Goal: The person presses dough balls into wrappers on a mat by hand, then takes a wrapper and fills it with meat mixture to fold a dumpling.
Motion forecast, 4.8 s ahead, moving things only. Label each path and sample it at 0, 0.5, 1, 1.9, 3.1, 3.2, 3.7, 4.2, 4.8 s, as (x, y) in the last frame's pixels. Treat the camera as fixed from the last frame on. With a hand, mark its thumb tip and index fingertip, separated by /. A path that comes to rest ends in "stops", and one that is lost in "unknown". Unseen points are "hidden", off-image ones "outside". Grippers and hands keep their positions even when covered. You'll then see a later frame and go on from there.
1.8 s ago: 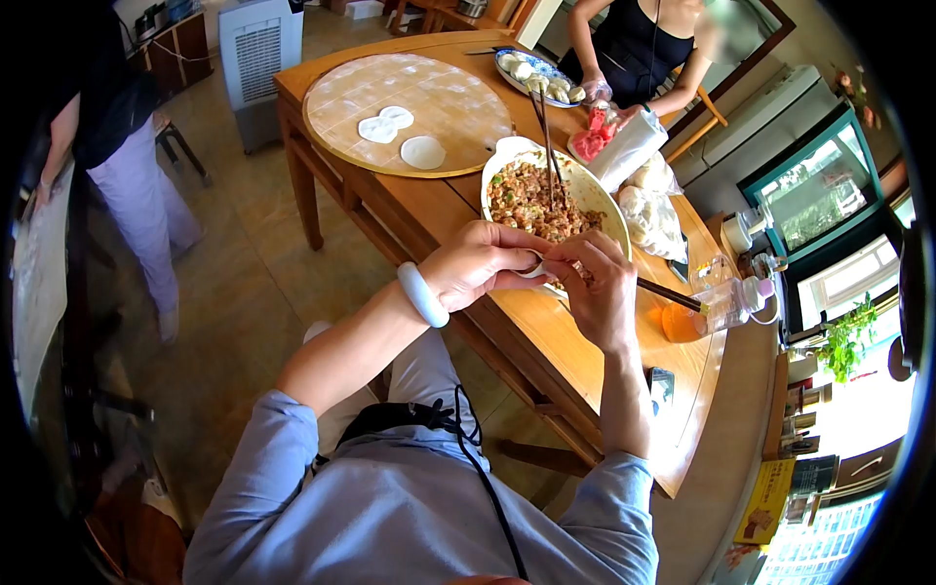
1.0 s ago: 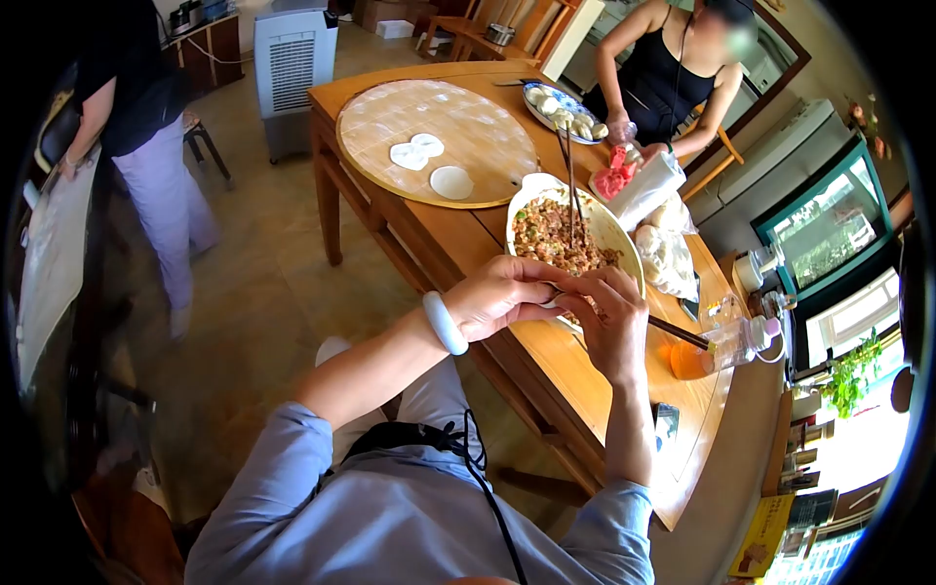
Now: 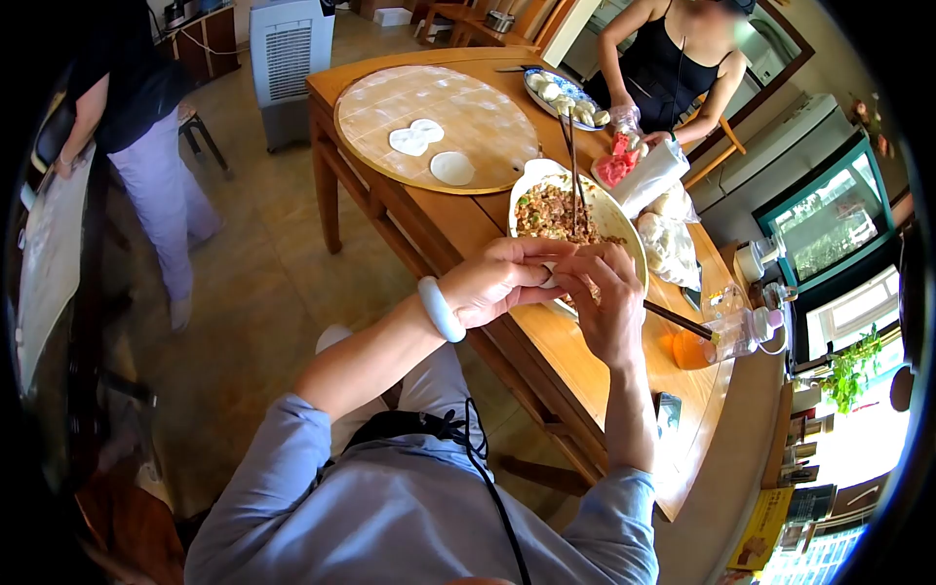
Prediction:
folded dumpling: (550, 276) (577, 266) (625, 241) (589, 248) (583, 251) (583, 251) (592, 247) (600, 244) (601, 241)
left hand: (550, 271)/(575, 249) (567, 253)/(571, 222) (571, 215)/(570, 181) (615, 279)/(589, 197) (598, 264)/(590, 228) (593, 261)/(593, 228) (595, 260)/(598, 213) (586, 247)/(597, 226) (578, 237)/(598, 224)
right hand: (567, 279)/(567, 265) (588, 270)/(583, 255) (641, 249)/(639, 238) (607, 250)/(604, 235) (592, 258)/(589, 247) (591, 259)/(589, 247) (585, 265)/(589, 244) (599, 254)/(619, 230) (615, 256)/(640, 240)

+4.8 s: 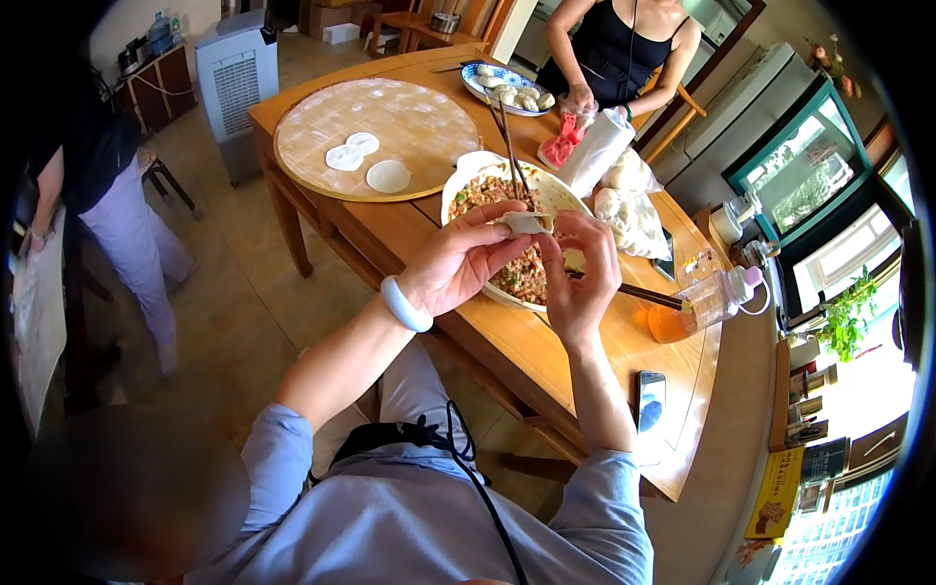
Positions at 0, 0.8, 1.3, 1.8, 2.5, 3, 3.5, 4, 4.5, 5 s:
folded dumpling: (526, 224) (525, 245) (515, 245) (513, 231) (514, 232) (511, 236) (507, 239) (495, 238) stops
left hand: (501, 224)/(521, 207) (510, 239)/(534, 228) (505, 242)/(527, 230) (490, 232)/(512, 215) (499, 236)/(515, 218) (503, 243)/(517, 221) (504, 246)/(517, 220) (501, 253)/(506, 212) stops
right hand: (545, 237)/(567, 215) (526, 245)/(539, 188) (527, 242)/(526, 196) (520, 251)/(548, 218) (534, 248)/(537, 233) (532, 245)/(531, 232) (530, 245)/(529, 231) (520, 245)/(518, 234) (518, 252)/(508, 237) (507, 247)/(496, 235)

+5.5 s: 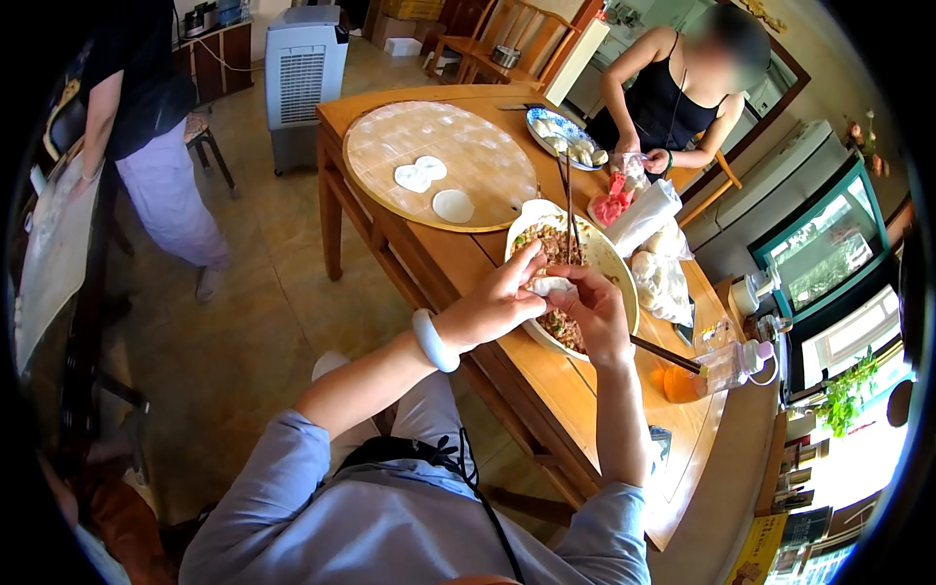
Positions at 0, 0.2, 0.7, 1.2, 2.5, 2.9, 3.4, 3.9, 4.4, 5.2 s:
folded dumpling: (551, 287) (549, 278) (537, 271) (524, 263) (472, 176) (500, 171) (497, 186) stops
left hand: (544, 298)/(540, 243) (554, 295)/(537, 228) (537, 265)/(535, 228) (541, 280)/(506, 197) (267, 206)/(323, 194) (222, 266)/(262, 245) (259, 265)/(295, 253) (276, 266)/(310, 256) (321, 252)/(357, 250) (513, 265)/(494, 282)
right hand: (555, 297)/(553, 272) (567, 281)/(557, 263) (546, 272)/(534, 256) (535, 274)/(525, 250) (463, 180)/(462, 171) (497, 175)/(499, 163) (490, 187)/(490, 175) (501, 180)/(499, 167) (458, 207)/(464, 192) (460, 194)/(470, 177)

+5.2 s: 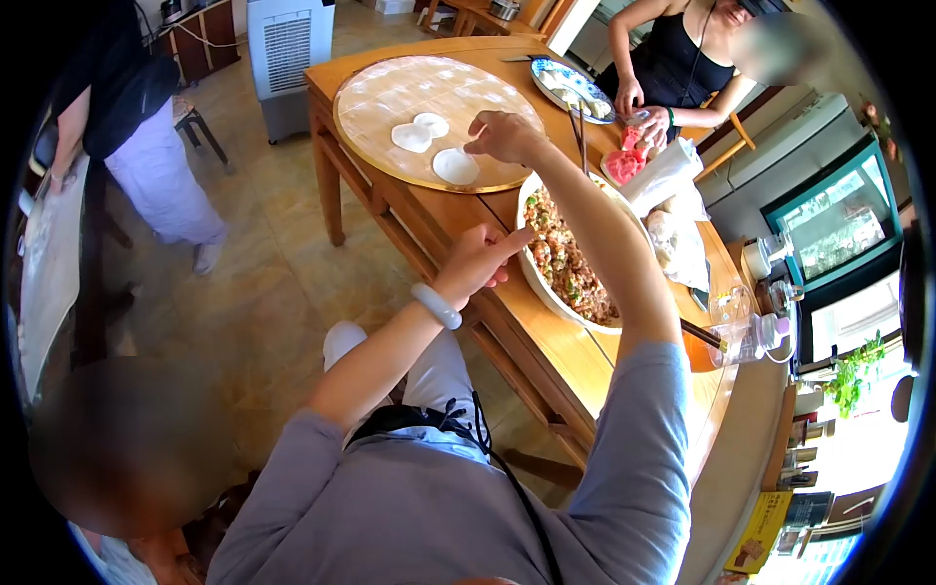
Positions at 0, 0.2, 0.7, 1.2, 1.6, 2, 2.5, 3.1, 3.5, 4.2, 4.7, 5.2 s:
round white dumpling wrapper: (455, 167) (455, 167) (455, 167) (457, 168) (451, 146) (493, 203) (526, 211) (528, 221) (539, 223) (549, 231) (549, 233) (567, 245)
pair of dark chopsticks: (690, 328) (690, 328) (690, 328) (690, 328) (690, 328) (690, 328) (676, 313) (696, 281) (686, 289) (672, 296) (678, 282) (703, 259)
left hand: (528, 232)/(506, 249) (544, 249)/(516, 249) (490, 240)/(489, 224) (408, 193)/(417, 189) (403, 157)/(407, 153) (485, 186)/(508, 181) (517, 189)/(541, 191) (519, 210)/(542, 200) (523, 212)/(544, 205) (533, 214)/(554, 212) (529, 209)/(555, 212) (547, 206)/(574, 213)
right hand: (464, 153)/(474, 134) (500, 152)/(509, 135) (483, 153)/(488, 138) (460, 161)/(467, 150) (458, 132)/(460, 133) (564, 177)/(564, 167) (691, 314)/(683, 314) (692, 272)/(691, 271) (691, 274)/(680, 278) (691, 285)/(677, 287) (706, 279)/(693, 277) (742, 267)/(723, 265)

